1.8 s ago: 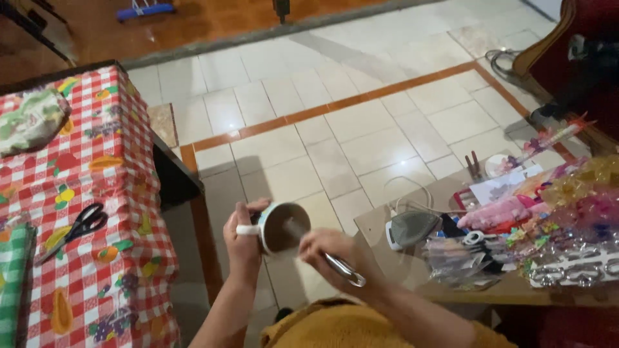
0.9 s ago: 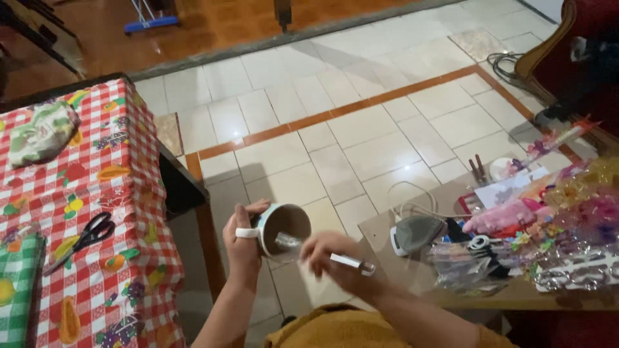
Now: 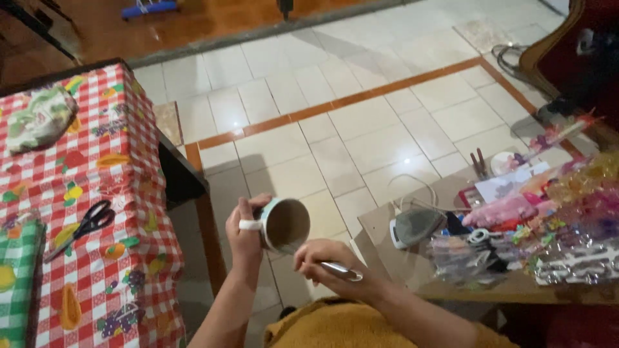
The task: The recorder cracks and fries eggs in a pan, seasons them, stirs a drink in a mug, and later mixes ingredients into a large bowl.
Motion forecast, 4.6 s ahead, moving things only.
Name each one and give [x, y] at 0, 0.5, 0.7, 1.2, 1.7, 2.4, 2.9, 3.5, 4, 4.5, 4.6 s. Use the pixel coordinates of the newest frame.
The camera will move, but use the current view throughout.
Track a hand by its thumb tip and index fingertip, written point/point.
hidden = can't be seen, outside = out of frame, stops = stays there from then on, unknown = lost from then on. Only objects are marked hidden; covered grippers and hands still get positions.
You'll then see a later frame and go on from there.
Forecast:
white mug with blue print: [283, 224] [284, 228] [282, 226] [282, 228] [277, 231] [268, 231] [267, 231] [279, 228] [281, 234] [287, 239] [278, 237]
small metal whisk: [317, 262] [318, 263] [311, 265] [318, 266] [318, 262] [292, 257] [311, 253] [325, 252] [325, 280] [311, 288] [322, 288]
left hand: [242, 197]/[266, 200] [244, 200]/[266, 202] [245, 200]/[267, 204] [242, 200]/[265, 203] [233, 202]/[258, 206] [225, 203]/[251, 209] [225, 198]/[252, 204] [236, 198]/[263, 205] [243, 201]/[271, 209] [242, 203]/[272, 211] [236, 203]/[266, 210]
right hand: [304, 265]/[313, 268] [302, 263]/[308, 268] [298, 268]/[305, 273] [301, 269]/[314, 274] [297, 269]/[307, 274] [270, 266]/[278, 267] [284, 262]/[295, 266] [297, 260]/[310, 265] [306, 280]/[323, 285] [290, 297]/[304, 299] [302, 298]/[315, 300]

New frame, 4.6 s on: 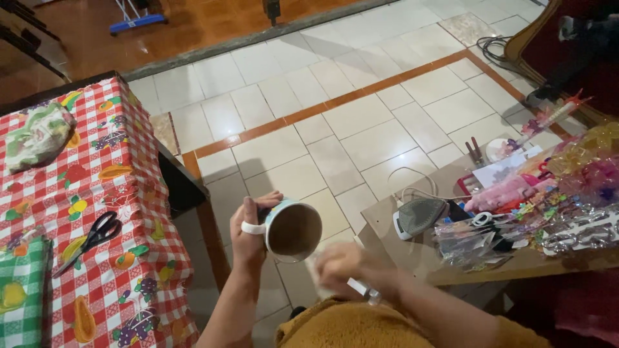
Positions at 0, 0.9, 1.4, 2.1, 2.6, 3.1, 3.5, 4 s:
white mug with blue print: [291, 230] [283, 230] [274, 235] [246, 249] [222, 241] [227, 176] [224, 101] [198, 52]
small metal whisk: [339, 275] [333, 274] [310, 275] [299, 263] [271, 271] [258, 194] [270, 101] [233, 53]
left hand: [247, 199]/[277, 204] [238, 200]/[267, 204] [226, 206]/[256, 211] [195, 227]/[227, 227] [173, 221]/[206, 219] [181, 160]/[210, 161] [180, 92]/[205, 95] [161, 45]/[183, 46]
right hand: [320, 286]/[332, 287] [315, 288]/[321, 282] [290, 279]/[302, 282] [274, 274]/[289, 276] [257, 271]/[262, 271] [240, 203]/[252, 202] [254, 110]/[263, 110] [224, 54]/[230, 53]

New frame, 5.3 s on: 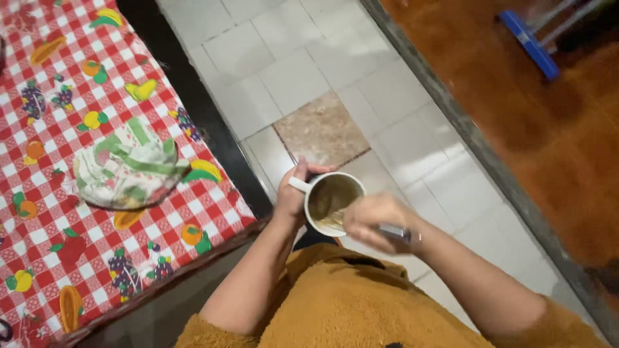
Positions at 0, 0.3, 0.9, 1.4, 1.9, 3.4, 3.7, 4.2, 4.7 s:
white mug with blue print: [333, 203] [308, 148] [281, 99] [262, 77] [167, 82] hidden hidden hidden hidden
small metal whisk: [368, 224] [341, 152] [313, 58] [249, 8] [167, 45] hidden hidden hidden hidden
left hand: [300, 154]/[329, 167] [269, 114]/[295, 123] [230, 86]/[257, 83] [208, 80]/[234, 72] [125, 102]/[145, 92] outside outside outside outside
right hand: [354, 219]/[361, 228] [329, 144]/[332, 150] [295, 64]/[313, 70] [237, 18]/[232, 18] [152, 60]/[152, 72] outside outside outside outside

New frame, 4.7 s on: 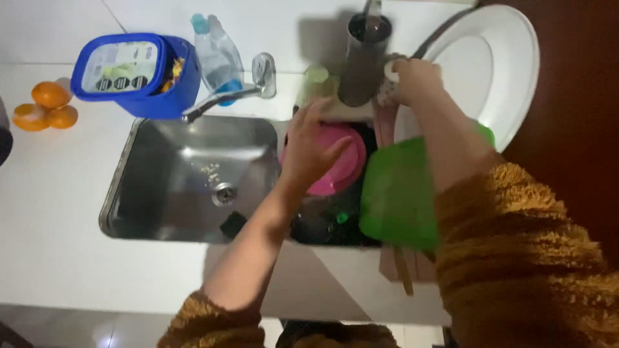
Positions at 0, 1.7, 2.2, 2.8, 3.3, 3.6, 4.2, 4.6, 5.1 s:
white cup with dark flower pattern: [391, 82] [390, 60] [348, 127] [227, 186] [173, 314] outside outside outside outside
long metal spoon: [297, 121] [297, 121] [297, 121] [297, 121] [297, 121] [262, 181] outside outside outside
left hand: [348, 135]/[326, 95] [345, 88]/[355, 52] [319, 145]/[320, 110] [221, 191]/[236, 189] [201, 292]/[190, 305] [156, 323]/[150, 326] outside outside outside
right hand: [390, 91]/[396, 66] [400, 91]/[407, 52] [388, 115]/[371, 113] [292, 158]/[277, 162] [287, 190]/[290, 187] [241, 193]/[250, 184] outside outside outside

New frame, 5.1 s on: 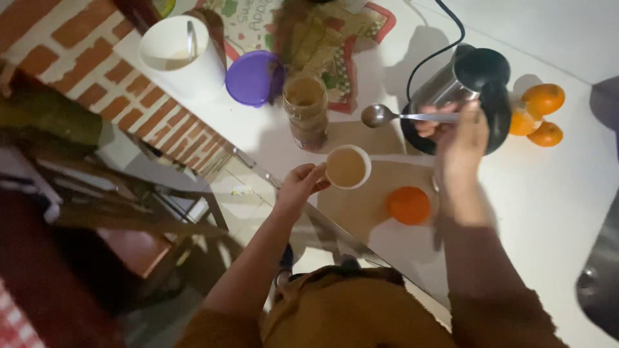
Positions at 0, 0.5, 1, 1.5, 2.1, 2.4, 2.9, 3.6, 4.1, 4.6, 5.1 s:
white cup with dark flower pattern: [346, 168] [326, 149] stops
long metal spoon: [414, 117] [353, 42] [309, 73] stops
white plastic tub of sugar: [182, 58] [182, 58] [182, 58] [182, 52] [206, 104] [260, 161] [301, 215] [311, 207] [292, 189] [280, 188] [288, 200]
metal sugar spoon: [192, 41] [192, 41] [192, 41] [192, 41] [196, 88] [262, 136] [276, 193] [344, 205] [357, 182] [337, 163] [309, 178]
left hand: [319, 166]/[327, 172] [248, 137]/[248, 128] [157, 97]/[165, 97] [162, 96]/[167, 95] [145, 122]/[196, 117] [188, 132]/[247, 137] [248, 167]/[290, 178] [250, 177]/[296, 180] [233, 164]/[281, 166] [219, 168]/[267, 169] [234, 170]/[275, 177]
right hand: [476, 106]/[449, 111] [366, 96]/[356, 91] [275, 87]/[285, 80] [205, 78]/[200, 54] [213, 143]/[210, 134] [232, 175]/[241, 146] [295, 197]/[302, 208] [385, 210]/[372, 217] [407, 189]/[390, 193] [346, 173]/[349, 173] [347, 189]/[339, 186]

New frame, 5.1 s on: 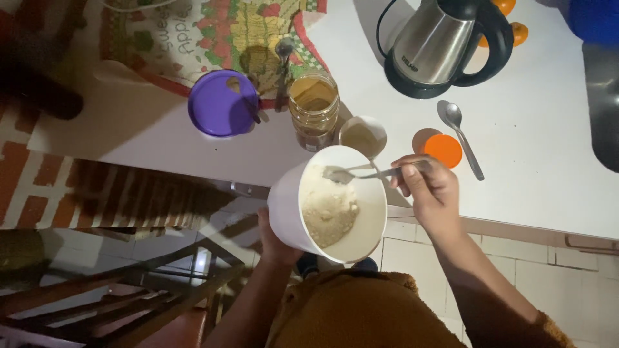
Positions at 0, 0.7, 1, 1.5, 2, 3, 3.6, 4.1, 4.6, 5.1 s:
white plastic tub of sugar: [328, 205] [325, 197] [323, 195] [308, 195] [290, 219] [116, 119] [107, 122] hidden hidden hidden
metal sugar spoon: [375, 174] [377, 174] [379, 172] [391, 142] [254, 203] [130, 111] [119, 105] hidden hidden hidden
left hand: [258, 205]/[297, 189] [255, 200]/[297, 182] [254, 196]/[299, 179] [244, 202]/[285, 180] [223, 217]/[261, 198] [124, 168]/[130, 150] [236, 175]/[268, 127] [560, 208]/[593, 185] outside outside
right hand: [409, 166]/[397, 166] [412, 153]/[400, 161] [419, 151]/[408, 160] [416, 147]/[415, 148] [269, 194]/[276, 174] [173, 150]/[167, 136] [381, 170]/[382, 160] outside outside outside

